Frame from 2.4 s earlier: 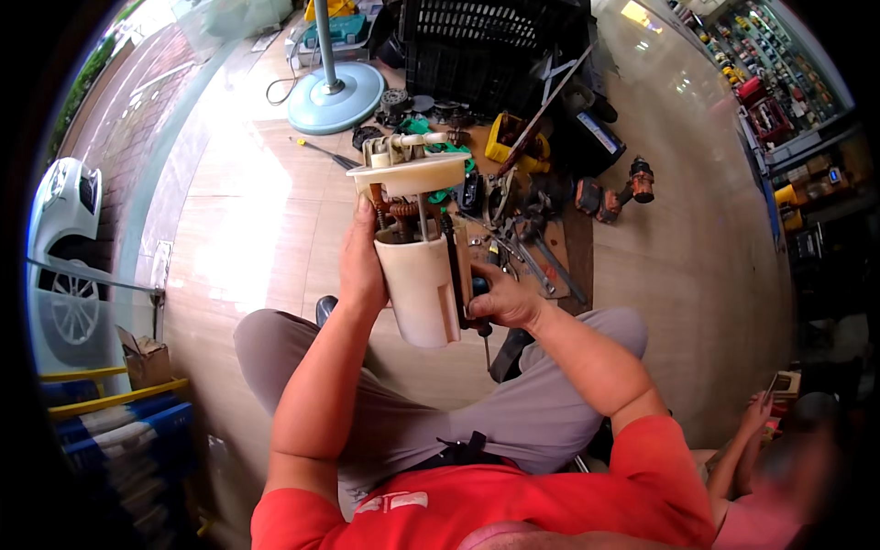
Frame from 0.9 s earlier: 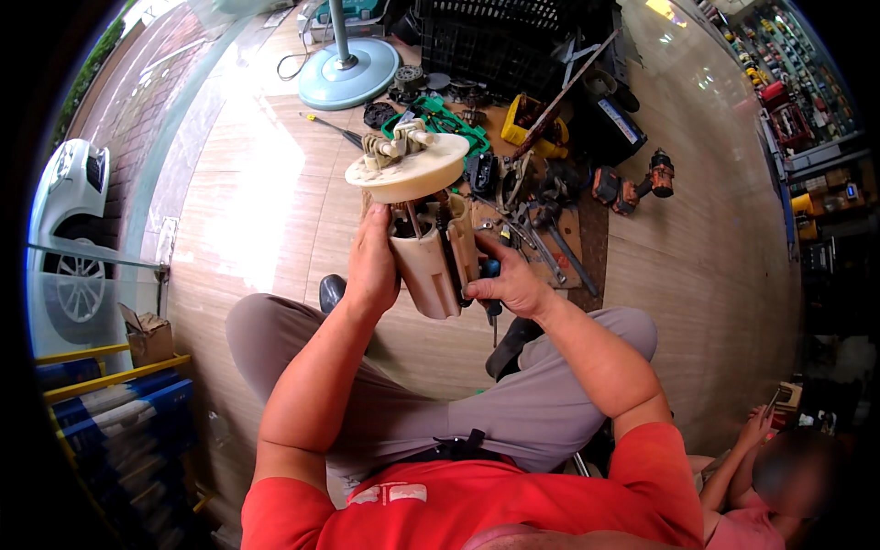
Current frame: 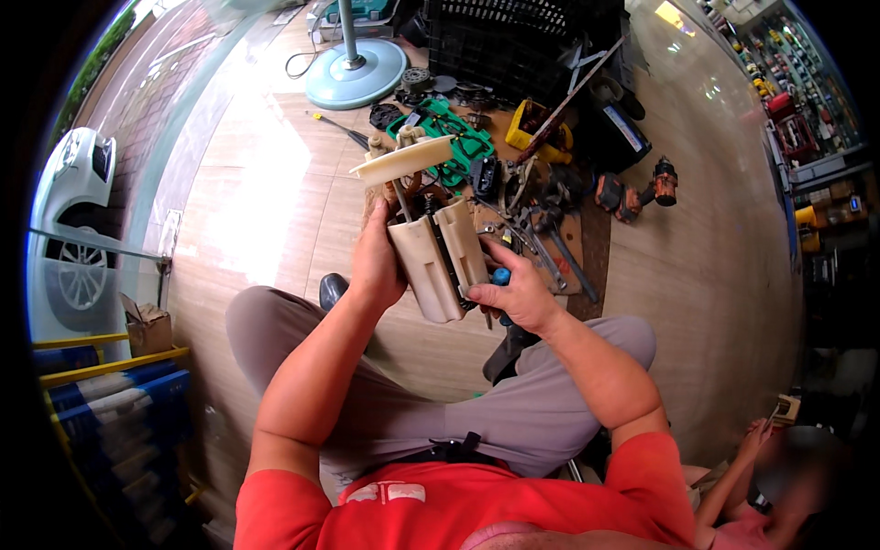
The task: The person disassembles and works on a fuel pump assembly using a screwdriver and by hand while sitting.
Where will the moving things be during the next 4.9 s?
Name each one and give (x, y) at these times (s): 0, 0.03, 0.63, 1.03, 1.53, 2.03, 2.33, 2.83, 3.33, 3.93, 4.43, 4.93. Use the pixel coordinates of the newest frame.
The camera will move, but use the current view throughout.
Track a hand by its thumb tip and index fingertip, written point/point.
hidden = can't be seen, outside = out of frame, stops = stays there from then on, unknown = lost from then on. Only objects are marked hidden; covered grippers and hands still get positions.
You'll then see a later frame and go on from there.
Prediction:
cream plastic fuel pump assembly: (428, 232) (428, 232) (430, 228) (432, 226) (436, 228) (437, 214) (428, 222) (406, 249) (416, 223) (420, 219) (418, 219) (430, 217)
blue-handled screwdriver: (502, 296) (503, 295) (505, 305) (506, 306) (507, 306) (503, 281) stops
left hand: (381, 200)/(415, 191) (382, 200)/(415, 191) (389, 201)/(421, 193) (391, 203)/(422, 198) (394, 209)/(419, 196) (400, 221)/(412, 193) (416, 249)/(410, 206) (373, 202)/(423, 188) (413, 243)/(412, 206) (375, 221)/(401, 200) (409, 243)/(409, 211) (401, 217)/(417, 198)
right hand: (466, 292)/(469, 238) (468, 291)/(469, 239) (479, 282)/(470, 243) (482, 278)/(470, 243) (483, 282)/(474, 242) (474, 301)/(483, 225) (471, 303)/(490, 220) (471, 300)/(498, 225) (472, 303)/(495, 223) (472, 302)/(493, 226) (469, 305)/(494, 227) (468, 303)/(488, 233)

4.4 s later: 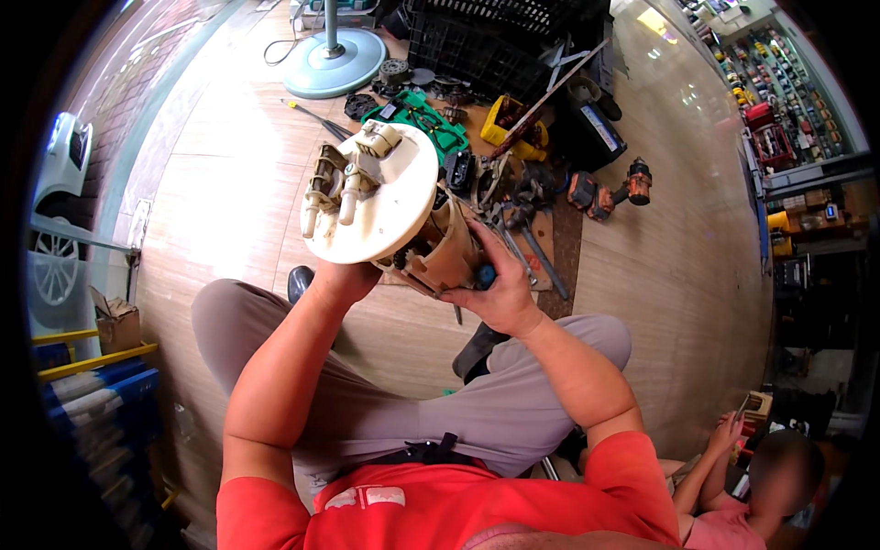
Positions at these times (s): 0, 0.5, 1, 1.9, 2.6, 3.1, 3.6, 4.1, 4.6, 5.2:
cream plastic fuel pump assembly: (393, 209) (406, 207) (411, 216) (410, 222) (418, 277) (418, 276) (425, 271) (427, 272) (404, 263) (414, 265)
blue-handled screwdriver: (485, 276) (484, 275) (488, 295) (494, 276) (478, 299) (475, 280) (516, 308) (478, 311) (470, 306) (471, 299)
left hand: (383, 234)/(384, 201) (376, 207)/(393, 188) (373, 194)/(396, 178) (371, 193)/(420, 189) (383, 255)/(431, 241) (382, 258)/(420, 242) (385, 259)/(424, 242) (387, 261)/(426, 243) (367, 258)/(398, 235) (371, 256)/(412, 237)
right hand: (444, 299)/(471, 219) (443, 297)/(464, 226) (457, 272)/(458, 238) (459, 261)/(461, 224) (454, 253)/(446, 245) (444, 255)/(447, 247) (585, 359)/(559, 306) (503, 364)/(506, 312) (475, 333)/(489, 306) (502, 324)/(499, 293)

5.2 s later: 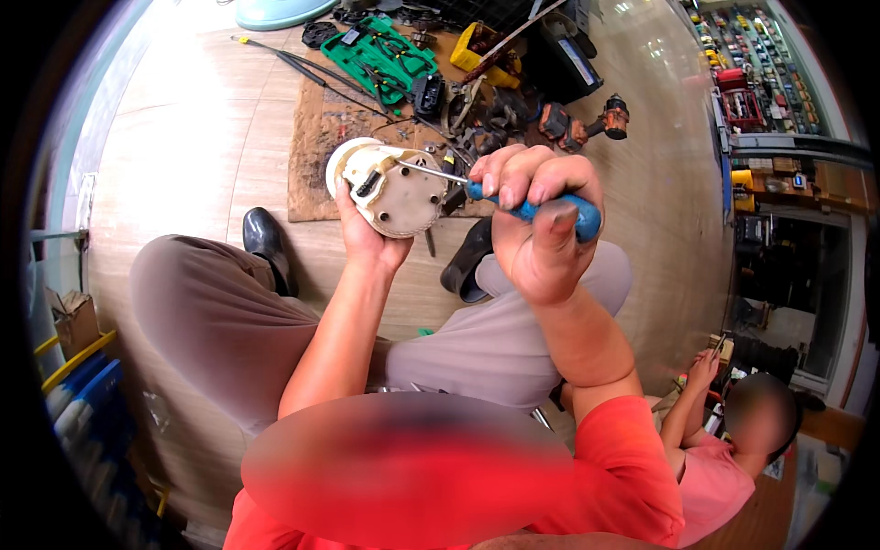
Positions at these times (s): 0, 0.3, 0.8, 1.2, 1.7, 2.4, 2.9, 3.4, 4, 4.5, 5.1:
cream plastic fuel pump assembly: (389, 187) (401, 188) (377, 178) (375, 184) (383, 179) (390, 178) (393, 181) (370, 173) (370, 174) (374, 174) (417, 194)
blue-handled screwdriver: (506, 199) (483, 256) (472, 267) (503, 214) (504, 237) (554, 231) (535, 234) (556, 189) (560, 190) (557, 201) (583, 206)
left hand: (340, 180)/(386, 155) (349, 181)/(399, 158) (333, 174)/(369, 147) (329, 176)/(368, 149) (336, 173)/(379, 149) (344, 169)/(378, 145) (344, 169)/(380, 146) (345, 165)/(350, 151) (354, 166)/(344, 166) (346, 169)/(354, 154) (369, 178)/(421, 160)
right hand: (557, 226)/(535, 194) (442, 330)/(486, 273) (440, 338)/(471, 298) (537, 267)/(536, 228) (512, 304)/(526, 256) (619, 302)/(597, 243) (593, 308)/(578, 248) (653, 194)/(624, 188) (672, 226)/(617, 189) (683, 240)/(617, 195) (678, 259)/(617, 191)

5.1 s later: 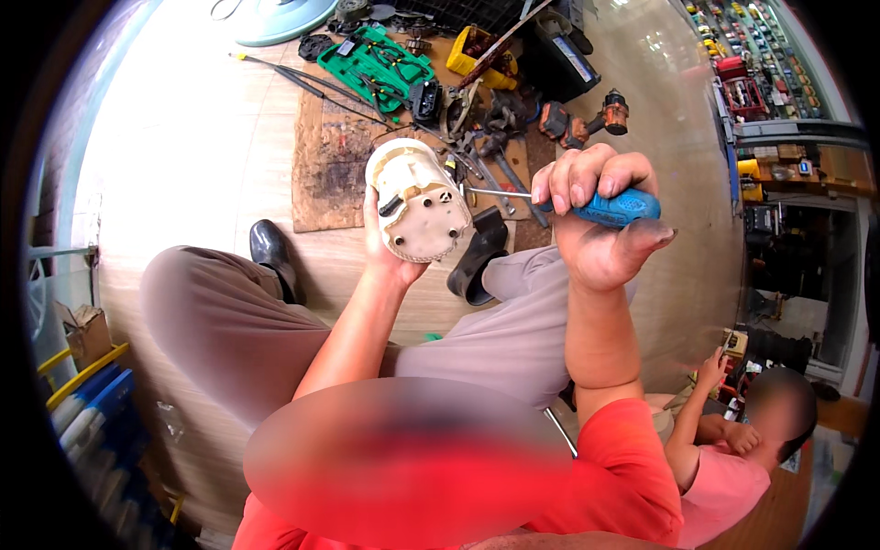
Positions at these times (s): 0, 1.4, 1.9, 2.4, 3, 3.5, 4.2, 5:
cream plastic fuel pump assembly: (417, 201) (421, 205) (445, 226) (442, 226) (389, 323) (385, 325) (410, 309) (417, 307)
blue-handled screwdriver: (571, 203) (571, 204) (491, 181) (487, 178) (455, 297) (444, 284) (584, 341) (570, 357)
left hand: (369, 186)/(419, 166) (379, 191)/(425, 176) (409, 191)/(463, 188) (381, 191)/(409, 180) (378, 348)/(377, 273) (378, 347)/(366, 280) (409, 300)/(394, 261) (414, 296)/(399, 258)
right hand: (671, 252)/(606, 186) (661, 250)/(612, 186) (453, 183)/(464, 176) (459, 168)/(461, 179) (434, 285)/(431, 282) (440, 248)/(440, 243) (639, 383)/(605, 334) (597, 405)/(562, 347)

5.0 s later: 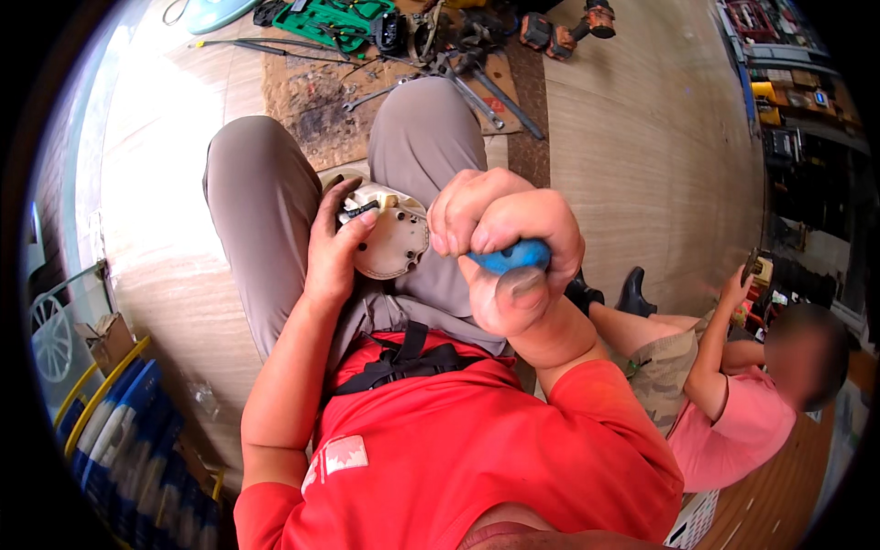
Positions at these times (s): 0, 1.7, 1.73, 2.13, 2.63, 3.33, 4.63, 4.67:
cream plastic fuel pump assembly: (380, 228) (379, 224) (379, 224) (378, 227) (387, 221) (345, 82) (330, 79) (331, 80)
blue-handled screwdriver: (485, 249) (527, 302) (527, 302) (463, 263) (583, 248) (426, 98) (401, 78) (402, 79)
left hand: (368, 215)/(359, 182) (362, 216)/(358, 189) (362, 216)/(360, 190) (361, 218)/(356, 190) (381, 240)/(356, 192) (400, 211)/(340, 75) (293, 123)/(288, 78) (293, 123)/(288, 79)
right hand: (522, 315)/(484, 239) (533, 355)/(511, 311) (537, 353)/(515, 310) (512, 388)/(493, 347) (689, 275)/(656, 257) (427, 90)/(364, 67) (394, 107)/(353, 60) (394, 106)/(353, 59)

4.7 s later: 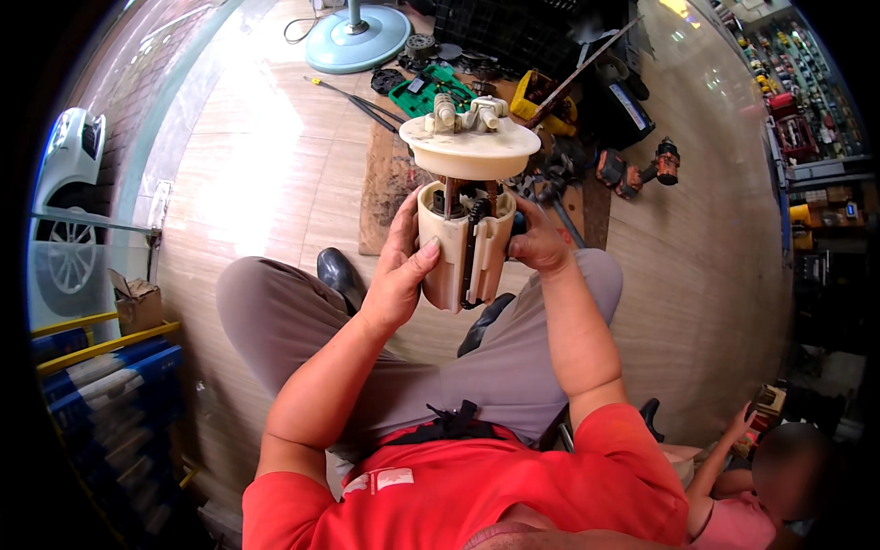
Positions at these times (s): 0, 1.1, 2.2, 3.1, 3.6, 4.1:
cream plastic fuel pump assembly: (466, 208) (471, 216) (452, 222) (478, 224) (460, 222) (450, 215)
left hand: (438, 242)/(427, 188) (457, 269)/(429, 202) (438, 243)/(420, 201) (462, 290)/(464, 242) (439, 277)/(446, 265) (439, 273)/(448, 254)
right hand: (513, 251)/(478, 186) (517, 262)/(485, 201) (499, 237)/(469, 191) (512, 270)/(497, 214) (510, 275)/(494, 196) (499, 271)/(491, 189)

